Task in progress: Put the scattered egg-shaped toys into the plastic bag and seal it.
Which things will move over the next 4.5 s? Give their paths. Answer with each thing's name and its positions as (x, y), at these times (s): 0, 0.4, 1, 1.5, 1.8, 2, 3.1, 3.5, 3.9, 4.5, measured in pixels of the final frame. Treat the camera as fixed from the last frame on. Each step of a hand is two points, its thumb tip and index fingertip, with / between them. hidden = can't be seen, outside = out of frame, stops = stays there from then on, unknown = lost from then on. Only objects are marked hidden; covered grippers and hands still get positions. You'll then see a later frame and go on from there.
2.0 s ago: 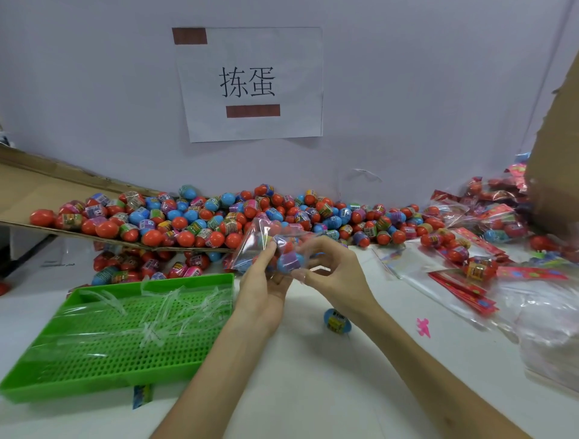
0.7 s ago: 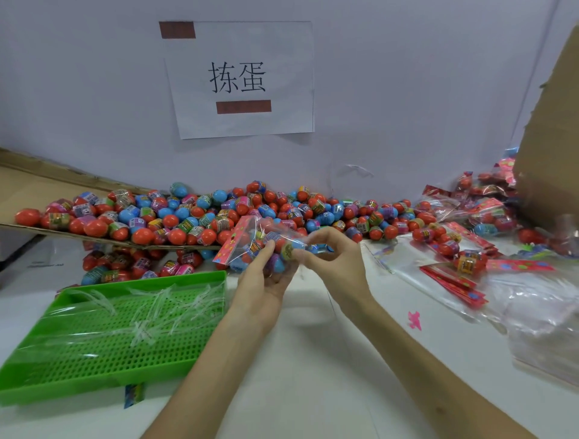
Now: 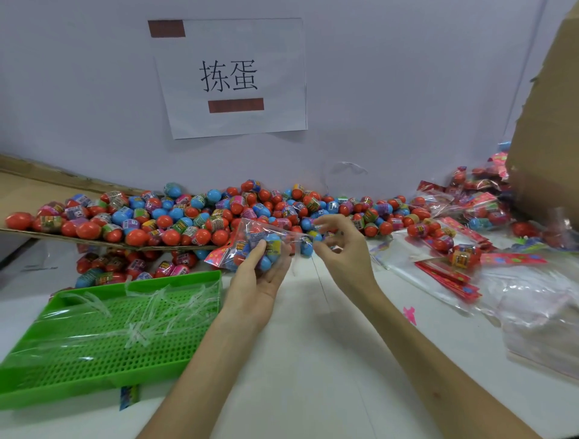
clear plastic bag with red header, holding toy eggs: (256, 249) (297, 245) (330, 252) (319, 253) (314, 254) (310, 255) (302, 267) (289, 257) (271, 246) (264, 244)
blue toy egg with yellow-green label: (272, 248) (315, 247) (345, 237) (329, 236) (323, 234) (318, 238) (311, 251) (296, 242) (273, 229) (261, 224)
left hand: (270, 242)/(276, 241) (267, 229)/(295, 242) (308, 252)/(312, 254) (313, 248)/(309, 242) (321, 265)/(316, 248) (322, 271)/(312, 249) (283, 236)/(293, 232) (268, 231)/(276, 225) (249, 227)/(257, 222) (237, 228)/(250, 221)
right hand: (315, 241)/(312, 220) (327, 223)/(325, 222) (358, 213)/(356, 230) (323, 222)/(325, 224) (320, 221)/(325, 216) (312, 226)/(316, 219) (306, 234)/(310, 240) (303, 228)/(305, 228) (286, 287)/(290, 285) (266, 288)/(271, 291)

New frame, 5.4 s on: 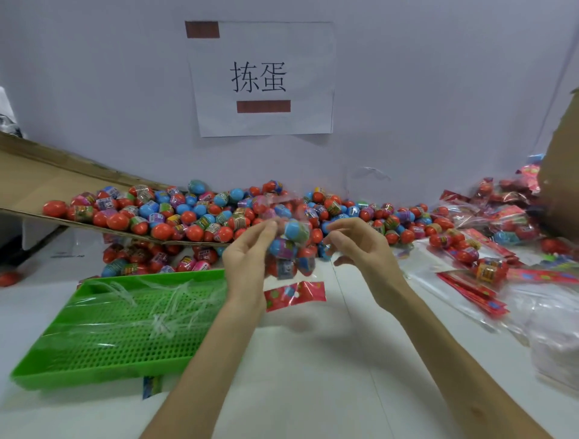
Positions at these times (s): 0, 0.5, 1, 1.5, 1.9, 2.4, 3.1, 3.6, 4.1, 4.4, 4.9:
clear plastic bag with red header, holding toy eggs: (290, 253) (310, 270) (313, 270) (315, 277) (313, 277) (320, 291) (320, 290) (320, 290) (319, 292) (320, 295) (322, 300)
blue toy egg with yellow-green label: (297, 231) (327, 257) (325, 252) (328, 259) (326, 260) (327, 265) (330, 271) (326, 270) (327, 271) (328, 273) (330, 282)
thin clear adhesive backing strip: hidden (319, 217) (315, 214) (312, 222) (314, 224) hidden hidden hidden hidden hidden (329, 243)
left hand: (276, 224)/(279, 221) (301, 237)/(308, 235) (291, 231)/(306, 232) (290, 232)/(298, 233) (292, 239)/(298, 234) (311, 249)/(321, 236) (313, 250)/(325, 241) (313, 253)/(328, 246) (309, 250)/(319, 243) (312, 254)/(327, 248) (318, 254)/(331, 241)
right hand: (330, 234)/(326, 231) (324, 239)/(324, 240) (338, 227)/(334, 229) (336, 232)/(334, 233) (339, 235)/(350, 231) (316, 242)/(319, 234) (327, 240)/(328, 238) (322, 247)/(322, 244) (323, 244)/(323, 238) (322, 246)/(322, 244) (333, 240)/(331, 241)

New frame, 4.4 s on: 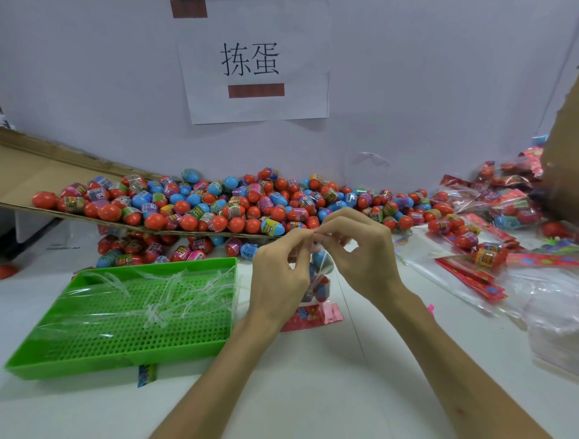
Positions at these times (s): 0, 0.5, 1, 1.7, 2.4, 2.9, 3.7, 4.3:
clear plastic bag with red header, holding toy eggs: (315, 282) (317, 288) (316, 282) (334, 305) (325, 301) (303, 272) (313, 260) (315, 261)
blue toy egg with yellow-green label: (322, 261) (325, 270) (327, 266) (343, 286) (326, 266) (314, 252) (321, 243) (323, 238)
thin clear adhesive backing strip: hidden (323, 231) (346, 226) hidden hidden hidden hidden hidden
left hand: (306, 242)/(321, 236) (312, 241)/(325, 228) (302, 237)/(313, 229) (310, 262)/(320, 261) (300, 257)/(309, 252) (281, 234)/(287, 232) (310, 234)/(310, 227) (302, 233)/(311, 219)
right hand: (316, 233)/(317, 231) (327, 228)/(325, 228) (366, 207)/(363, 212) (115, 289)/(107, 298) (264, 238)/(248, 240) (318, 242)/(317, 244) (331, 229)/(330, 231) (324, 230)/(318, 224)

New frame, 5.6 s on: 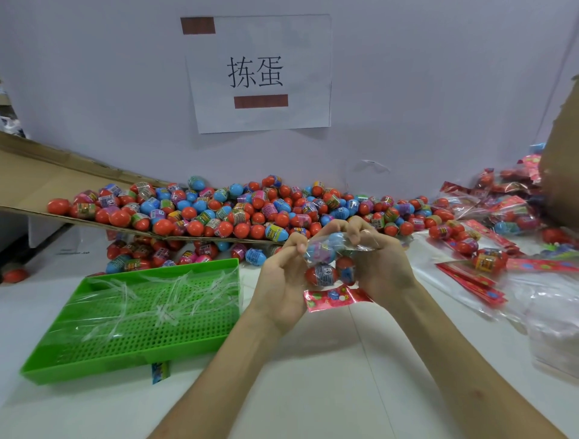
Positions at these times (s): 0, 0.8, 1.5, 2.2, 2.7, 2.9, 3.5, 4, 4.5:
clear plastic bag with red header, holding toy eggs: (329, 269) (328, 260) (312, 242) (300, 239) (311, 249) (311, 250) (319, 263) stops
blue toy egg with yellow-green label: (338, 243) (333, 239) (322, 219) (309, 217) (323, 228) (321, 231) (308, 246) (309, 242) (306, 242)
left hand: (308, 243)/(304, 254) (312, 230)/(333, 230) (305, 236)/(295, 230) (289, 234)/(277, 232) (306, 248)/(297, 235) (308, 250)/(305, 222) (304, 232)/(312, 230) (298, 231)/(306, 228) (296, 232)/(305, 226)
right hand: (349, 237)/(351, 244) (352, 242)/(347, 241) (327, 230)/(321, 218) (322, 229)/(323, 238) (333, 219)/(324, 238) (335, 226)/(330, 236) (330, 236)/(325, 236) (331, 232)/(330, 233) (331, 230)/(329, 231)

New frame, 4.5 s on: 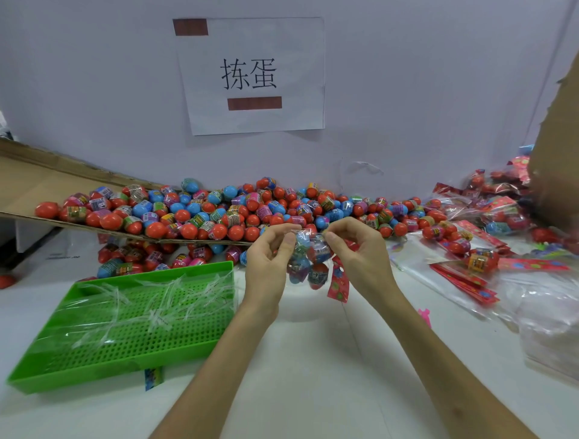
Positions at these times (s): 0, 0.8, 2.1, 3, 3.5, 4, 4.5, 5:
clear plastic bag with red header, holding toy eggs: (314, 262) (320, 273) (325, 277) (331, 254) (318, 249) (316, 248) stops
blue toy egg with yellow-green label: (301, 243) (306, 255) (313, 257) (327, 231) (328, 227) (330, 225) (330, 225) (323, 223)
left hand: (291, 234)/(300, 228) (329, 269)/(325, 253) (332, 276)/(328, 255) (314, 247)/(308, 243) (309, 249)/(296, 253) (299, 238)/(297, 248) (297, 237)/(302, 240) (293, 237)/(301, 235)
right hand: (326, 232)/(324, 233) (319, 238)/(320, 239) (345, 228)/(338, 222) (337, 222)/(326, 234) (323, 232)/(329, 243) (326, 235)/(335, 247) (336, 232)/(335, 245) (333, 234)/(320, 235)

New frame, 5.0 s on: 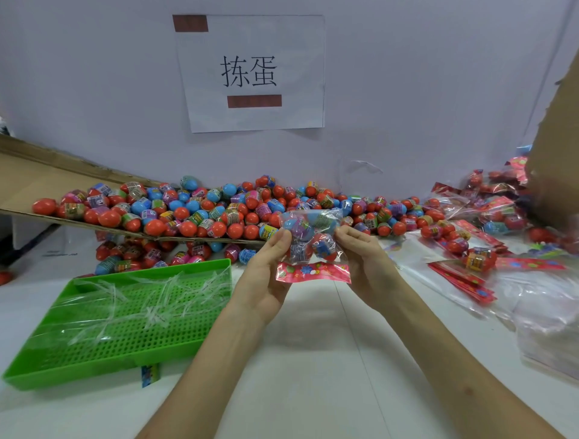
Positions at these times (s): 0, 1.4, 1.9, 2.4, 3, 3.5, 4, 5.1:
clear plastic bag with red header, holding toy eggs: (312, 244) (305, 247) (302, 250) (412, 177) (475, 211) (469, 207) (437, 205) (510, 169)
blue toy egg with yellow-green label: (323, 221) (318, 228) (316, 231) (423, 186) hidden hidden hidden hidden
left hand: (292, 235)/(300, 233) (287, 241)/(284, 231) (285, 240)/(281, 233) (272, 244)/(285, 242) (282, 250)/(295, 248) (296, 259)/(309, 260) stops
right hand: (333, 233)/(320, 233) (325, 234)/(323, 243) (340, 223)/(334, 216) (421, 193)/(408, 187) (438, 225)/(438, 214) (469, 223)/(473, 195) (443, 193)/(438, 195) (396, 249)/(395, 257)

